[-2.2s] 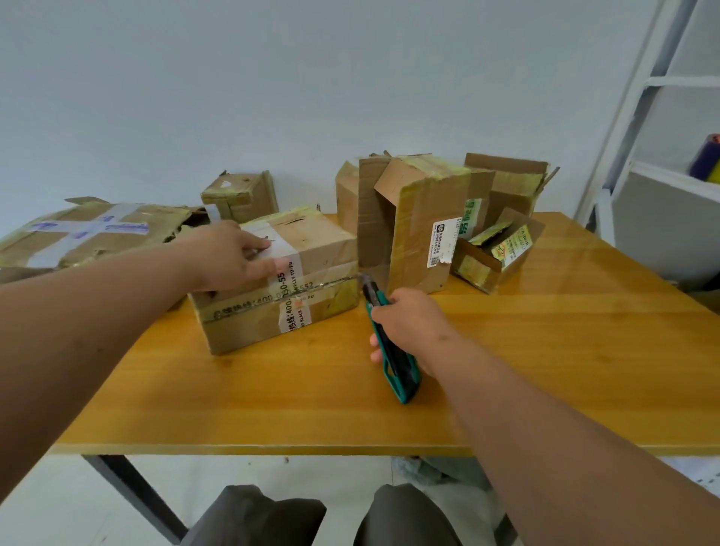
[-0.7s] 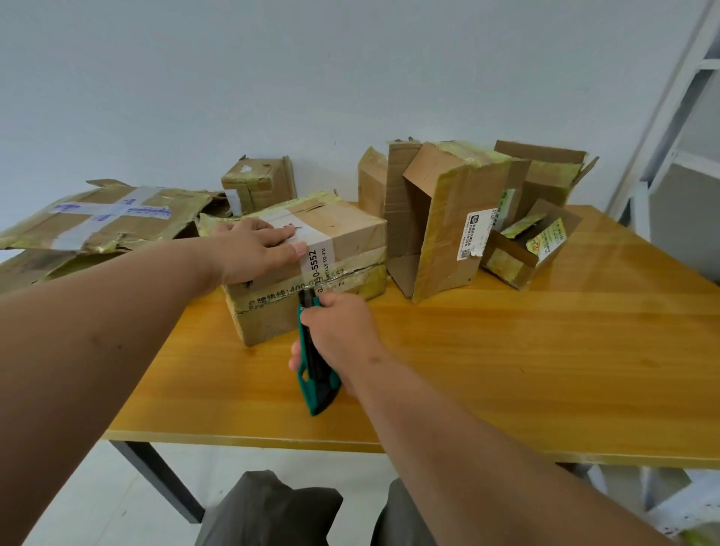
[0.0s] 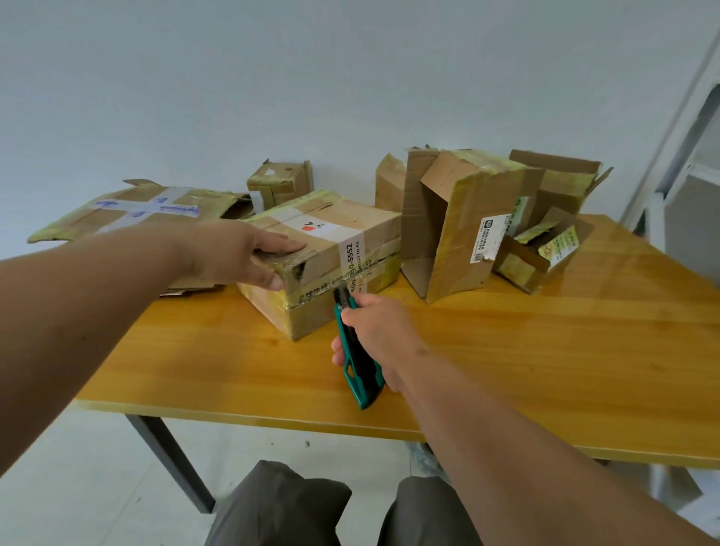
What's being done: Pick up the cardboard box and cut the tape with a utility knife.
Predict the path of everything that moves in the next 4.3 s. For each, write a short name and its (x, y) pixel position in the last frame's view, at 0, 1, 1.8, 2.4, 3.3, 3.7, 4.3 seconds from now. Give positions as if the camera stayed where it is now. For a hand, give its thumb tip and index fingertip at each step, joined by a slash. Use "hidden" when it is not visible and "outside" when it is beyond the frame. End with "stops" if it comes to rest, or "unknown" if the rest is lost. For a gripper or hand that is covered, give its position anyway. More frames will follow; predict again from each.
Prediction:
cardboard box with white printed tape: (323, 259) (324, 262) (322, 259) (317, 265) (306, 240) (319, 254) (322, 255)
teal and black utility knife: (354, 351) (423, 357) (407, 281) (402, 291) (399, 304) (412, 285) (409, 281)
left hand: (287, 281)/(310, 238) (321, 276)/(327, 234) (345, 248)/(346, 226) (337, 254)/(342, 231) (328, 195)/(322, 203) (344, 228)/(346, 219) (344, 231)/(345, 222)
right hand: (347, 317)/(346, 295) (412, 322)/(402, 301) (405, 284)/(399, 250) (398, 289)/(393, 250) (393, 299)/(384, 275) (408, 284)/(402, 249) (406, 281)/(398, 245)

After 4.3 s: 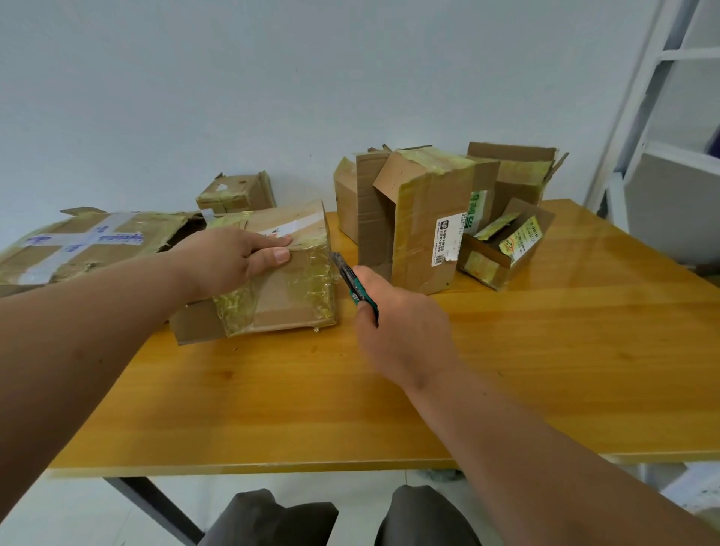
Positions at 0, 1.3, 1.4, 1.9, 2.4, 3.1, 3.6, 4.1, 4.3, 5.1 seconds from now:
cardboard box with white printed tape: (270, 276) (264, 276) (264, 274) (252, 255) (253, 247) (260, 252) (254, 259) (237, 248) (250, 274) (255, 285)
teal and black utility knife: (363, 295) (352, 311) (356, 310) (364, 271) (363, 249) (364, 290) (359, 312) (372, 332) (387, 326) (358, 322)
left hand: (289, 249)/(295, 237) (252, 278)/(220, 268) (248, 273)/(225, 272) (235, 200)/(215, 224) (240, 190)/(215, 216) (249, 197)/(225, 222) (242, 210)/(218, 234) (212, 188)/(185, 217) (230, 236)/(201, 254) (278, 292)/(290, 251)
right hand: (360, 296)/(349, 258) (356, 314)/(345, 276) (356, 311)/(347, 276) (374, 269)/(365, 234) (372, 250)/(367, 212) (367, 290)/(361, 256) (368, 307)/(355, 276) (378, 332)/(365, 305) (401, 327)/(387, 310) (372, 320)/(355, 283)

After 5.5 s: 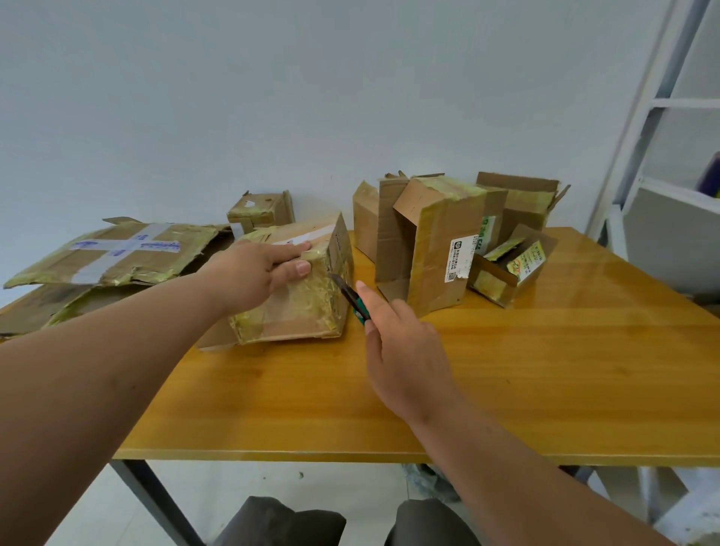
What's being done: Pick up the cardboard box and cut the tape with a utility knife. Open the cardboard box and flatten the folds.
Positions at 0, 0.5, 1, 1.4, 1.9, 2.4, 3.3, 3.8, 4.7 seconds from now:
teal and black utility knife: (360, 308) (348, 323) (362, 296) (363, 311) (364, 344) (400, 330) (458, 363) stops
left hand: (310, 259)/(312, 240) (311, 246)/(310, 241) (308, 247)/(310, 241) (316, 269)/(317, 254) (322, 281)/(324, 253) (348, 277)/(320, 258) (284, 285)/(292, 259) (283, 283)/(294, 260) (266, 302)/(282, 234)
right hand: (369, 319)/(358, 277) (358, 329)/(343, 292) (372, 306)/(363, 268) (373, 316)/(364, 276) (381, 345)/(360, 312) (409, 332)/(398, 312) (349, 327)/(328, 282) (344, 313)/(323, 289) (334, 334)/(330, 339)

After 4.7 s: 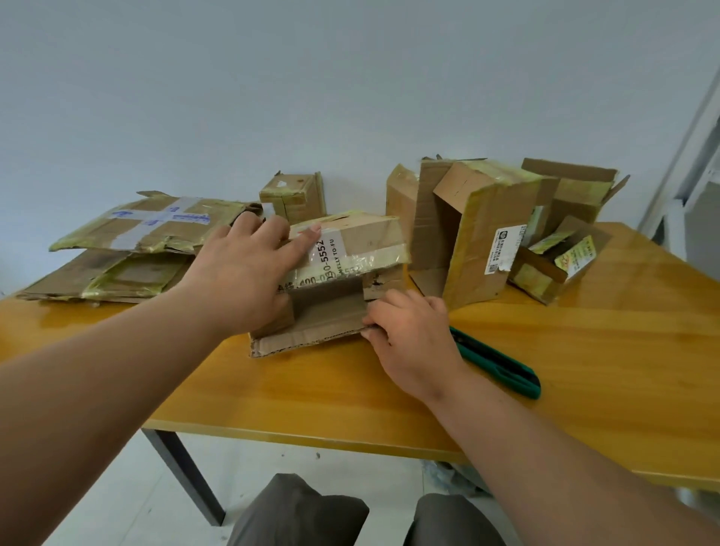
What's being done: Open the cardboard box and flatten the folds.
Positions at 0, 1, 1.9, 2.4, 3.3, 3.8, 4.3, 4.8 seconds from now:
cardboard box with white printed tape: (328, 281) (331, 282) (325, 299) (341, 299) (340, 333) (325, 342) stops
left hand: (299, 284)/(320, 215) (320, 284)/(277, 236) (263, 311)/(265, 227) (261, 331)/(280, 222) (310, 363)/(297, 320) (307, 345)/(285, 309) (318, 325)/(288, 286) (319, 325)/(289, 286)
right hand: (368, 321)/(363, 326) (356, 276)/(411, 237) (408, 277)/(400, 266) (439, 277)/(431, 283) (423, 349)/(432, 338) (350, 346)/(366, 320) (326, 324)/(356, 288) (326, 318)/(356, 296)

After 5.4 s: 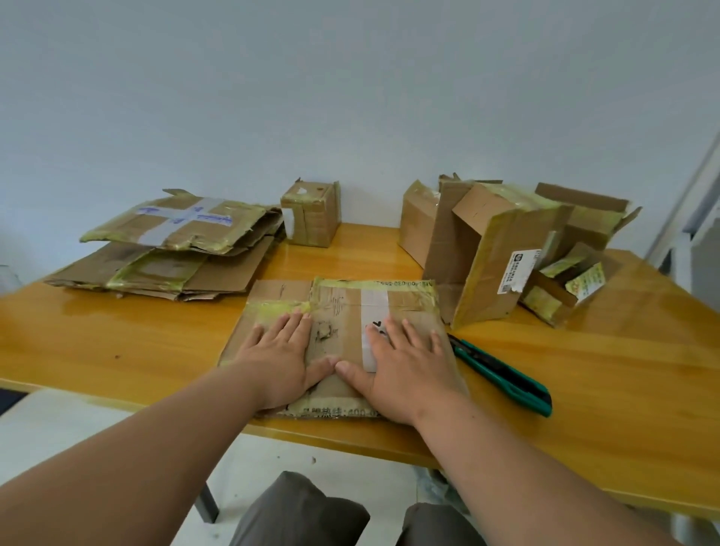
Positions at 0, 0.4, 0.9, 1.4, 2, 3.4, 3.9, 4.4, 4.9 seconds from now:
cardboard box with white printed tape: (340, 349) (339, 352) (338, 353) (327, 345) (298, 289) (189, 229) (198, 236) (189, 221) (189, 221)
left hand: (337, 354)/(310, 310) (326, 359)/(306, 322) (292, 350)/(282, 332) (261, 336)/(221, 321) (210, 277)/(197, 258) (171, 238)/(159, 220) (201, 250)/(182, 237) (248, 238)/(257, 226) (345, 253)/(349, 244)
right hand: (335, 356)/(369, 317) (374, 361)/(381, 328) (393, 366)/(407, 341) (393, 353)/(415, 332) (389, 317)/(418, 281) (237, 206)/(244, 197) (198, 254)/(227, 240) (267, 255)/(264, 245) (409, 262)/(400, 247)

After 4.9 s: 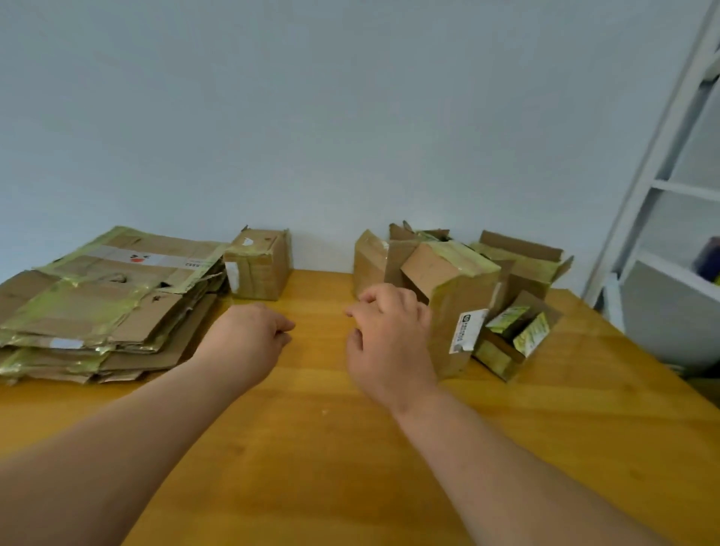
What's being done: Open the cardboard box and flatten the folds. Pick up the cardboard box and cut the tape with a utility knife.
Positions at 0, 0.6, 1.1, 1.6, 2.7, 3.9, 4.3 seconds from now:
teal and black utility knife: (456, 437) (456, 437) (456, 437) (456, 437) hidden (430, 422) (444, 389)
open cardboard box with white and yellow labels: (448, 302) (435, 320) (391, 294) (314, 378) (309, 325) (333, 360) (319, 361)
left hand: (288, 322)/(294, 310) (325, 325)/(339, 315) (318, 299)/(318, 287) (245, 355)/(277, 315) (275, 312)/(291, 287) (359, 360)/(349, 321) (362, 357)/(341, 330)
right hand: (356, 333)/(347, 316) (465, 324)/(494, 307) (455, 292)/(445, 294) (408, 326)/(396, 326) (363, 342)/(354, 344) (430, 429)/(441, 427) (455, 404)/(458, 399)

